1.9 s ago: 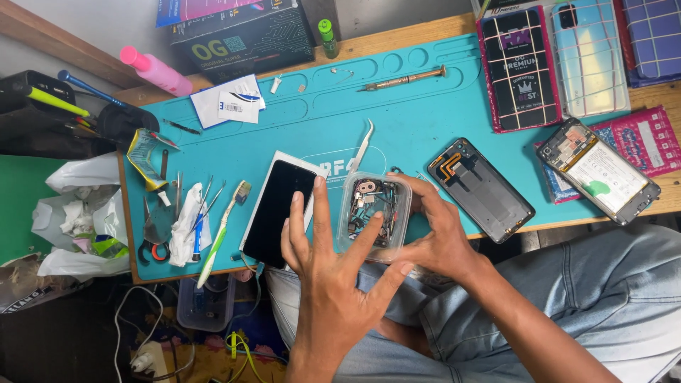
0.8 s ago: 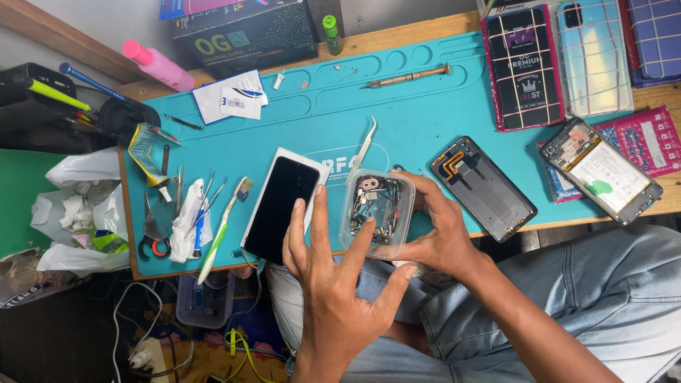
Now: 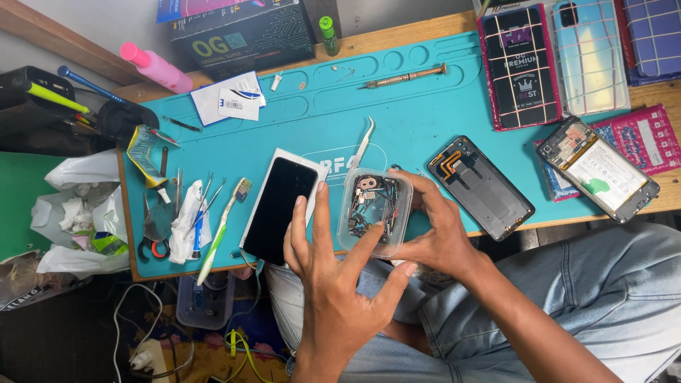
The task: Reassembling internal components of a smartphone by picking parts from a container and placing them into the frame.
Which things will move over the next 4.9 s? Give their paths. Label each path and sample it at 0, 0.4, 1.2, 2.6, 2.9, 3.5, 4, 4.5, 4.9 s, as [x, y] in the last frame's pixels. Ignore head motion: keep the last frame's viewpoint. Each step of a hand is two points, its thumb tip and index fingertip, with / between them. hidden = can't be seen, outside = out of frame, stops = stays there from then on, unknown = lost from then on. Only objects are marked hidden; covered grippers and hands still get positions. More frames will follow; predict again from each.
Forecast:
tiny black phone component: hidden hidden [366, 246] [388, 255] [388, 255] [388, 264] [384, 269] [381, 273] [377, 271]
left hand: [409, 261]/[385, 228] [371, 228]/[374, 219] [368, 251]/[359, 250] [381, 260]/[382, 253] [383, 261]/[384, 254] [385, 270]/[384, 267] [377, 273]/[372, 276] [376, 273]/[380, 278] [370, 273]/[374, 279]

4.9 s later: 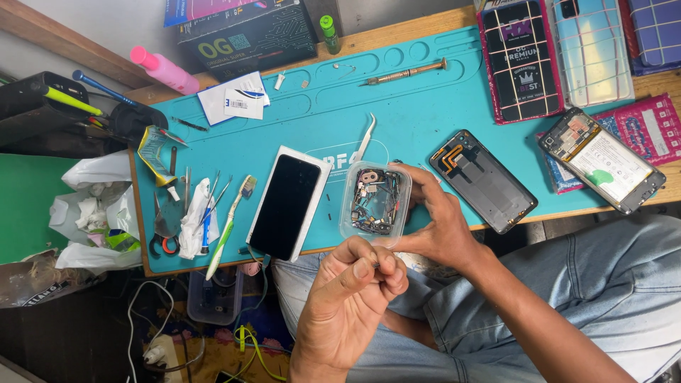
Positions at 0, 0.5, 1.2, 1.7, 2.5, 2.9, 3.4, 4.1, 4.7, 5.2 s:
tiny black phone component: [375, 263] [327, 215] hidden hidden [330, 207] [330, 207] [330, 207] hidden hidden hidden
left hand: [367, 264]/[372, 271] [321, 224]/[321, 218] [419, 258]/[390, 212] [425, 248]/[392, 197] [404, 250]/[375, 222] [414, 251]/[387, 211] [411, 250]/[377, 207] [402, 245]/[360, 201] [422, 248]/[376, 196] [434, 254]/[401, 209]

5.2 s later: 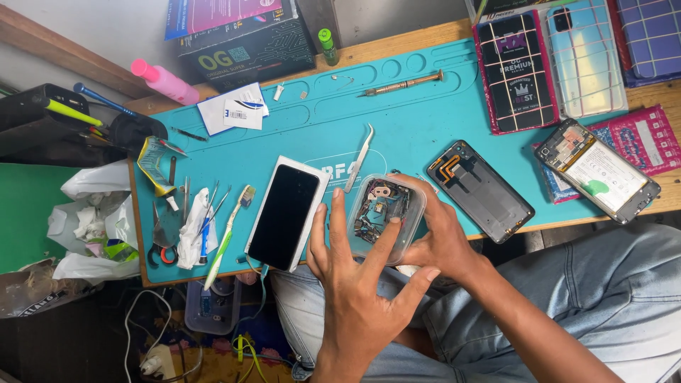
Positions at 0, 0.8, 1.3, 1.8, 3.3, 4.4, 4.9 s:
left hand: [433, 265]/[400, 220] [419, 262]/[387, 225] [372, 231]/[370, 226] [372, 219]/[374, 215] [387, 213]/[392, 223] stops

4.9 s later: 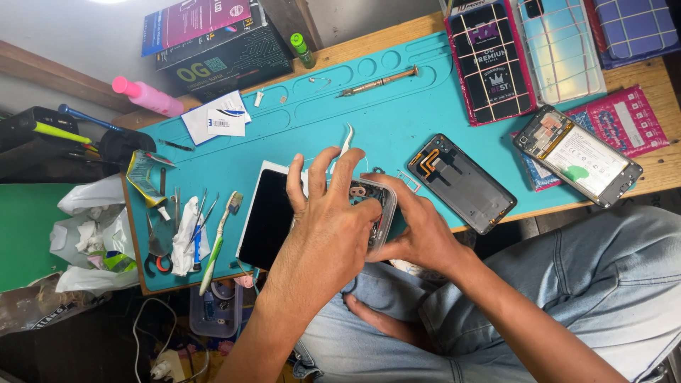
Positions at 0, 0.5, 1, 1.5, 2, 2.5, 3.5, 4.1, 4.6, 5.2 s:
left hand: [361, 216]/[368, 224] [356, 212]/[363, 218] [355, 219]/[361, 224] [349, 233]/[366, 229] [353, 233]/[369, 221] [342, 226]/[366, 219] [454, 330]/[424, 346] [390, 258]/[357, 219] [392, 256]/[361, 218] [408, 257]/[367, 207]

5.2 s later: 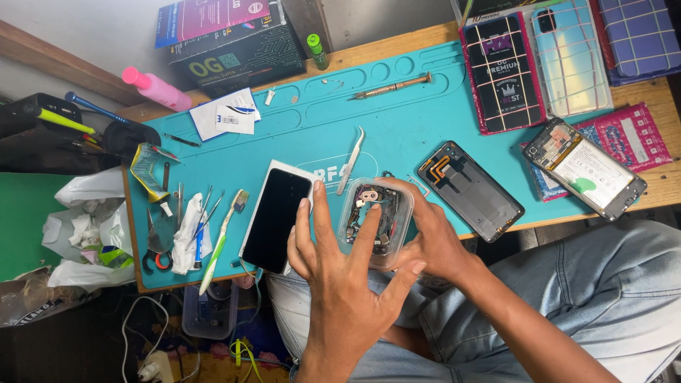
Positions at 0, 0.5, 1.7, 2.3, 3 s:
left hand: [420, 260]/[380, 208] [404, 262]/[375, 222] [369, 242]/[367, 240] [374, 244]/[374, 244] [359, 248]/[365, 242]

